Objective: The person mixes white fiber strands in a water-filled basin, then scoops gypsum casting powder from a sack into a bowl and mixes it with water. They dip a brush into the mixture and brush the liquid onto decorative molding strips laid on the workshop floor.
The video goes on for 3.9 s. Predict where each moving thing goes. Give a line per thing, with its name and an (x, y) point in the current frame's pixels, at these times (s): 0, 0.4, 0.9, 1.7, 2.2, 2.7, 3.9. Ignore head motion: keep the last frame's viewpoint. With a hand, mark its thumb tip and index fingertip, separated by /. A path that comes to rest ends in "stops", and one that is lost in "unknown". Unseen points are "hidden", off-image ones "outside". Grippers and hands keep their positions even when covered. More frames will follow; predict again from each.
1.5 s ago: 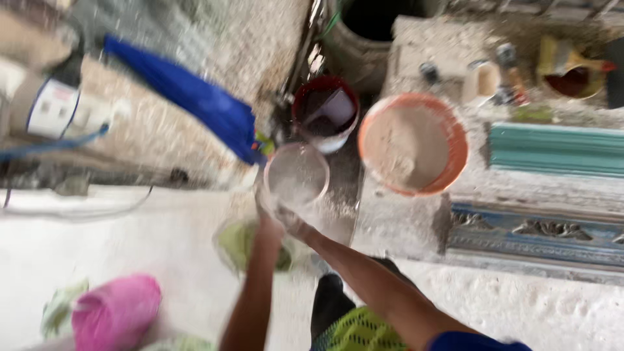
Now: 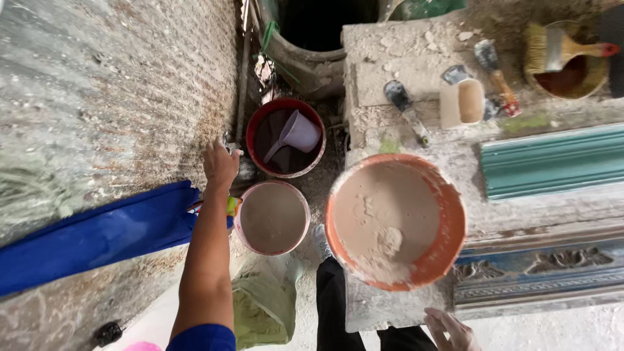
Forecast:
wide yellow paintbrush with red-tipped handle: (564, 49) (564, 49) (564, 49) (564, 49) (564, 49) (548, 54) outside
left hand: (240, 142)/(217, 130) (235, 150)/(234, 143) (226, 159)/(233, 149) (228, 160)/(235, 141) (267, 253)/(250, 226) (323, 315)/(290, 309) outside/(330, 350)
right hand: (428, 320)/(429, 309) (425, 333)/(425, 322) (419, 330)/(421, 321) (429, 328)/(431, 315) (534, 209)/(522, 218) (537, 48)/(539, 60) outside

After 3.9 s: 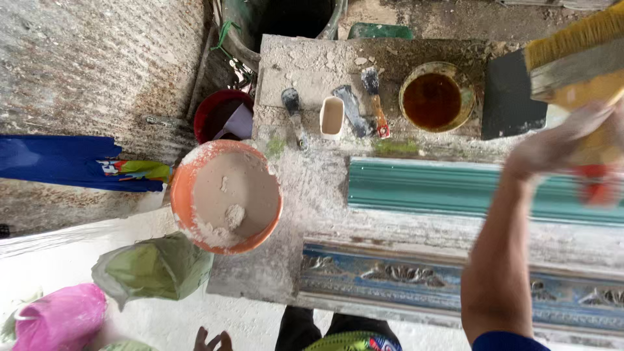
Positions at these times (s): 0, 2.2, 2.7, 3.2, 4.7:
wide yellow paintbrush with red-tipped handle: (588, 102) outside hidden hidden outside
left hand: (226, 315)/(201, 307) (609, 271)/(583, 242) outside outside outside
right hand: (539, 72)/(563, 65) outside unknown

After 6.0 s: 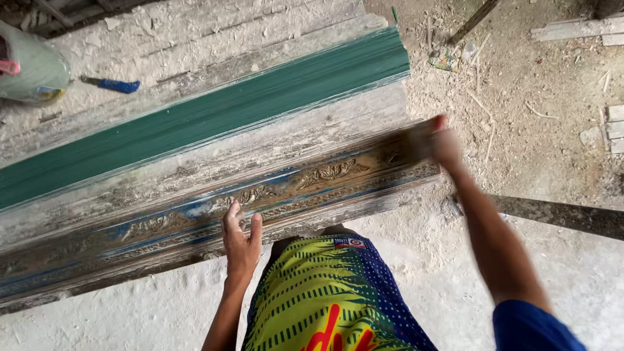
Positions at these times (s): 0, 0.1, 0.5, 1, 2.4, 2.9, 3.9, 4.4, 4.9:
wide yellow paintbrush with red-tipped handle: (427, 137) (485, 123) (267, 200) (438, 174) (327, 174) (141, 199) outside outside (36, 276)
left hand: (259, 215)/(236, 201) (254, 222)/(232, 208) (229, 224)/(207, 215) (214, 251)/(196, 245) (108, 285)/(101, 280) (61, 307)/(61, 303) outside outside outside
right hand: (416, 131)/(420, 139) (466, 114)/(465, 124) (271, 210)/(262, 195) (439, 165)/(440, 170) (318, 171)/(324, 172) (131, 202)/(146, 199) outside outside (34, 271)/(36, 264)

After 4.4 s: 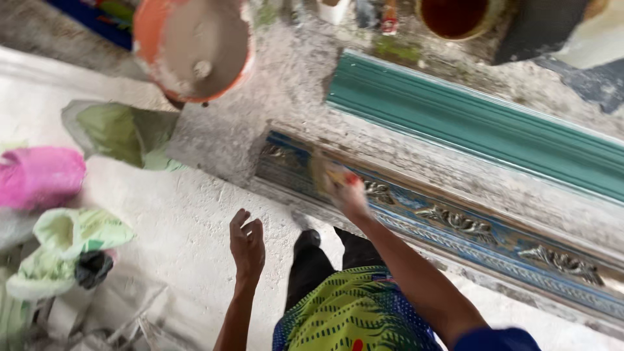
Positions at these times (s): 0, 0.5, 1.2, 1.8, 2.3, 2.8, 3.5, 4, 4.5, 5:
wide yellow paintbrush with red-tipped handle: (332, 175) (516, 268) (312, 205) (477, 260) (253, 182) (468, 276) (562, 295) outside outside outside
left hand: (257, 222)/(242, 210) (290, 205)/(280, 189) (225, 192)/(216, 177) (269, 214)/(260, 196) (240, 196)/(233, 180) (295, 206)/(287, 188) (389, 258)/(376, 237) (465, 330)/(449, 310) (606, 346)/(588, 323) outside
right hand: (330, 178)/(326, 169) (509, 257)/(523, 256) (310, 207)/(308, 193) (468, 247)/(476, 249) (250, 185)/(252, 170) (463, 272)/(467, 271) (538, 291)/(565, 288) outside outside outside

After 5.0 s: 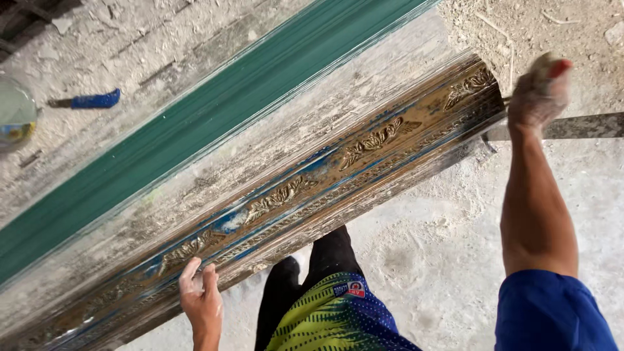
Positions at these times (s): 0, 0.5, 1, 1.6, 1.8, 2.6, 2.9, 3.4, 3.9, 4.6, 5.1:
wide yellow paintbrush with red-tipped handle: (546, 72) (430, 157) (394, 108) (407, 108) (513, 34) (179, 204) (87, 249) outside outside outside (160, 224)
left hand: (210, 271)/(197, 261) (203, 263)/(192, 254) (200, 280)/(186, 274) (204, 284)/(193, 276) (218, 291)/(205, 283) outside outside outside outside outside outside
right hand: (543, 54)/(536, 58) (423, 140)/(428, 140) (387, 106)/(390, 97) (386, 116)/(396, 121) (499, 19)/(495, 41) (171, 214)/(181, 205) (79, 259)/(88, 249) outside outside outside (155, 229)/(154, 216)

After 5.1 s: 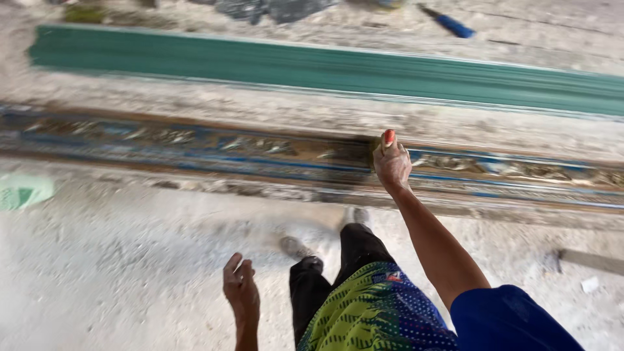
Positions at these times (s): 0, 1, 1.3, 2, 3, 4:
wide yellow paintbrush with red-tipped handle: (384, 146) outside (518, 201) outside (266, 156) (87, 142)
left hand: (246, 262)/(237, 256) (393, 248)/(381, 238) (424, 237)/(411, 225) (378, 264)/(366, 256) (196, 278)/(194, 275) outside
right hand: (378, 147)/(384, 138) outside (528, 208)/(526, 202) (619, 200)/(622, 210) (256, 159)/(258, 151) (87, 146)/(76, 137)

